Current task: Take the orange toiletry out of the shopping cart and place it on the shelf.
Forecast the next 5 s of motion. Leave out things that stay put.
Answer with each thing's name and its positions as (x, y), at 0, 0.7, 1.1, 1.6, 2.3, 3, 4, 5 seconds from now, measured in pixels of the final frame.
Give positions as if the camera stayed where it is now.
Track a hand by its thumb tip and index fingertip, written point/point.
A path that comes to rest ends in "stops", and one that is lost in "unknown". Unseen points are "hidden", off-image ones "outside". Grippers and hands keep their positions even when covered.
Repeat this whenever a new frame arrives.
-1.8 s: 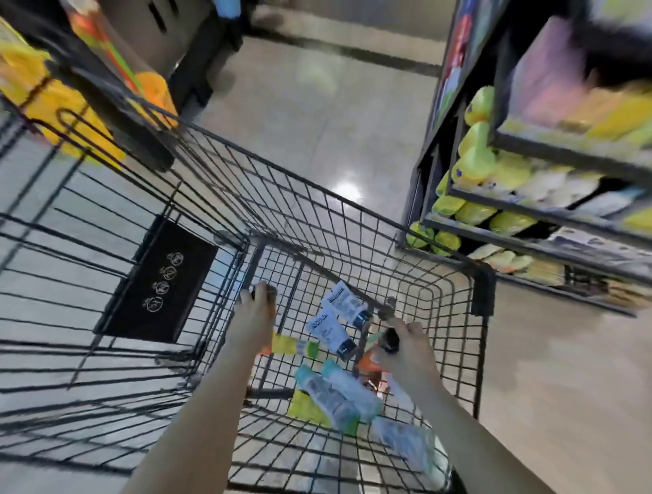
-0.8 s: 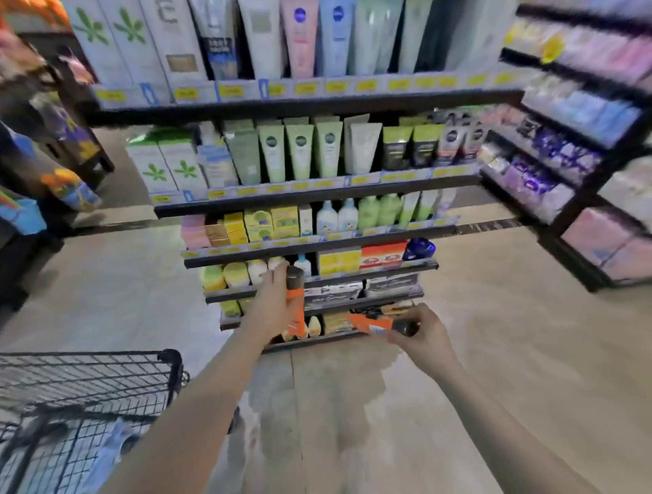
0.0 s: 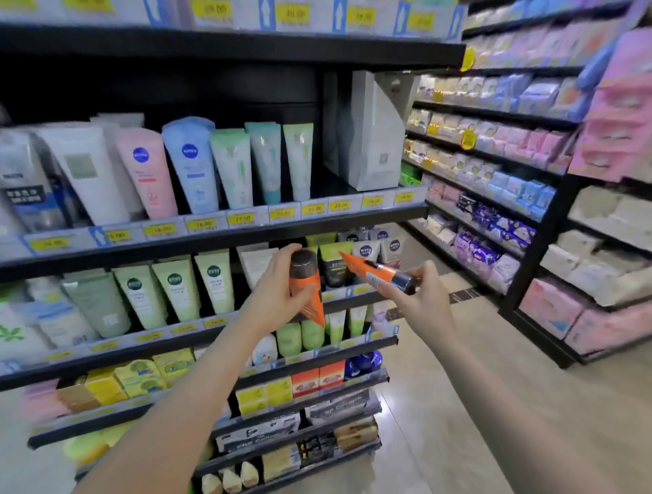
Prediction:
orange L'Oreal tube with black cap: (379, 273) (404, 171) (385, 179) (383, 156) (389, 161) (393, 160) (400, 141) (400, 141)
orange L'Oreal tube with black cap: (307, 287) (362, 197) (354, 194) (360, 192) (368, 190) (371, 190) (398, 187) (407, 163)
left hand: (315, 282)/(301, 245) (365, 190)/(352, 160) (357, 190)/(346, 158) (363, 190)/(354, 156) (370, 193)/(361, 153) (369, 193)/(363, 155) (400, 199)/(379, 181) (387, 214)/(363, 195)
right hand: (378, 282)/(405, 280) (417, 162)/(433, 157) (389, 180)/(403, 166) (392, 169)/(401, 146) (383, 189)/(400, 165) (386, 182)/(395, 163) (416, 179)/(409, 163) (415, 166)/(407, 156)

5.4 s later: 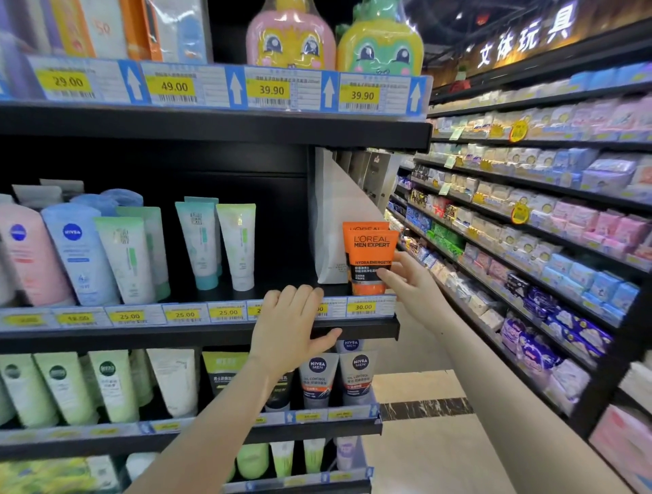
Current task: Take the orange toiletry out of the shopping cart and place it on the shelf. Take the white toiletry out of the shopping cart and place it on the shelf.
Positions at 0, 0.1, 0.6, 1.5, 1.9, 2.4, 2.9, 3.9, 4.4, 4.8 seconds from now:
left hand: (336, 327)/(313, 293) (336, 326)/(313, 294) (306, 337)/(289, 284) outside unknown
right hand: (380, 269)/(375, 257) (380, 269)/(375, 258) (359, 300)/(380, 261) outside unknown

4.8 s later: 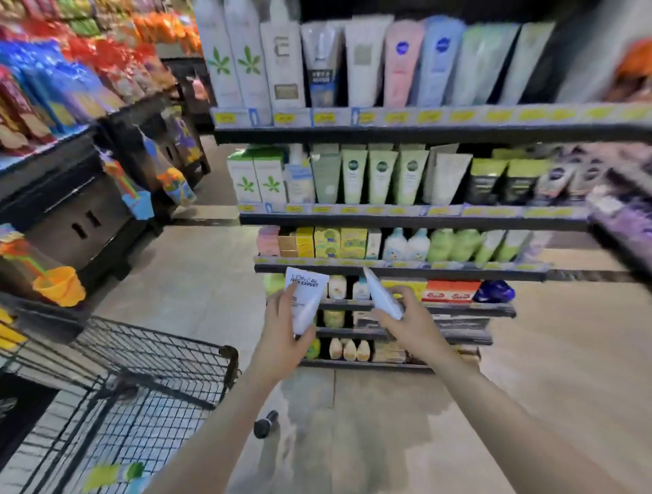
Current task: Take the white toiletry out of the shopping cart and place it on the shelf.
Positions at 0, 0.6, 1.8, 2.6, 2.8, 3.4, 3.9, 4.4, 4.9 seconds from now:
white L'Oreal tube with dark cap: (383, 296) (651, 225) (589, 61) outside outside (623, 60) (601, 68) (580, 67) (561, 66)
white L'Oreal tube with dark cap: (305, 298) (543, 217) (557, 72) outside outside outside outside outside (614, 74)
left hand: (310, 325)/(295, 284) (545, 241)/(530, 195) (556, 100)/(542, 50) outside/(642, 42) (589, 68)/(563, 28) (588, 89)/(581, 69) (589, 84)/(560, 64) (643, 55)/(649, 31) (607, 95)/(594, 75)
right hand: (372, 307)/(386, 288) (625, 236)/(618, 232) (565, 80)/(569, 67) outside outside outside outside outside outside

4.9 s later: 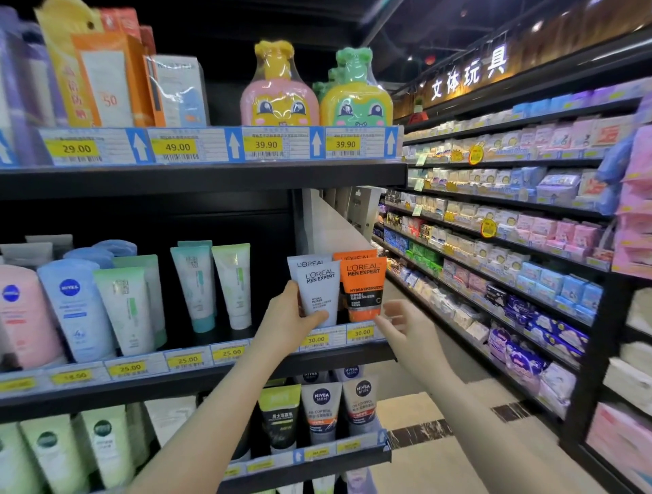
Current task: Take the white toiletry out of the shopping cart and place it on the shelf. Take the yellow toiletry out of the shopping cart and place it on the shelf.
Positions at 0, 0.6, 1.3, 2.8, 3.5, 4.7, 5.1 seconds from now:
left hand: (325, 313)/(310, 290) (306, 346)/(284, 313) outside unknown
right hand: (376, 314)/(379, 307) (367, 342)/(383, 309) outside unknown

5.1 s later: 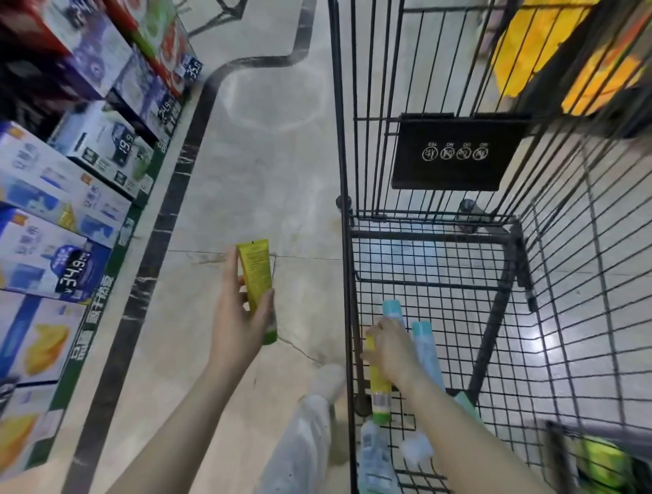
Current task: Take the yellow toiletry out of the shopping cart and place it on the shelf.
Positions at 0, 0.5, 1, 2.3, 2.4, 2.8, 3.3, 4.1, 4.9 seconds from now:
yellow tube with green cap: (259, 288) (274, 269) (518, 268) hidden hidden hidden hidden hidden hidden
yellow tube with green cap: (379, 379) (397, 377) (519, 388) hidden hidden hidden hidden hidden hidden
left hand: (270, 289)/(233, 244) (293, 273)/(247, 209) (531, 286)/(543, 144) unknown
right hand: (359, 354)/(368, 332) (401, 359)/(403, 365) outside/(636, 423) unknown

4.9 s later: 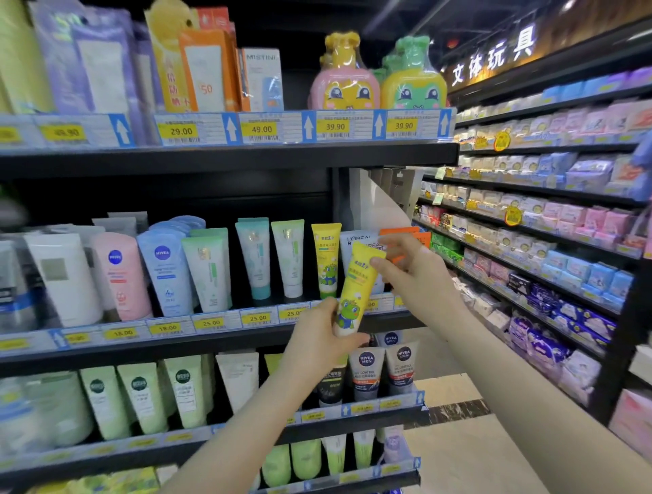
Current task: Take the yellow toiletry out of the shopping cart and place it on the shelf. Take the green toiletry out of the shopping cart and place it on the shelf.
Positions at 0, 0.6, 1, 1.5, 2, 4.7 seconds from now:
yellow tube with green cap: (357, 288) (329, 256) (336, 262) (336, 264) (336, 264) hidden
left hand: (370, 336)/(351, 318) (333, 318)/(304, 311) (333, 316)/(305, 312) (324, 309)/(306, 287) (276, 399)/(251, 349) outside
right hand: (373, 256)/(373, 240) (336, 223)/(330, 225) (347, 227)/(333, 230) (341, 237)/(339, 215) (321, 391)/(322, 338) outside

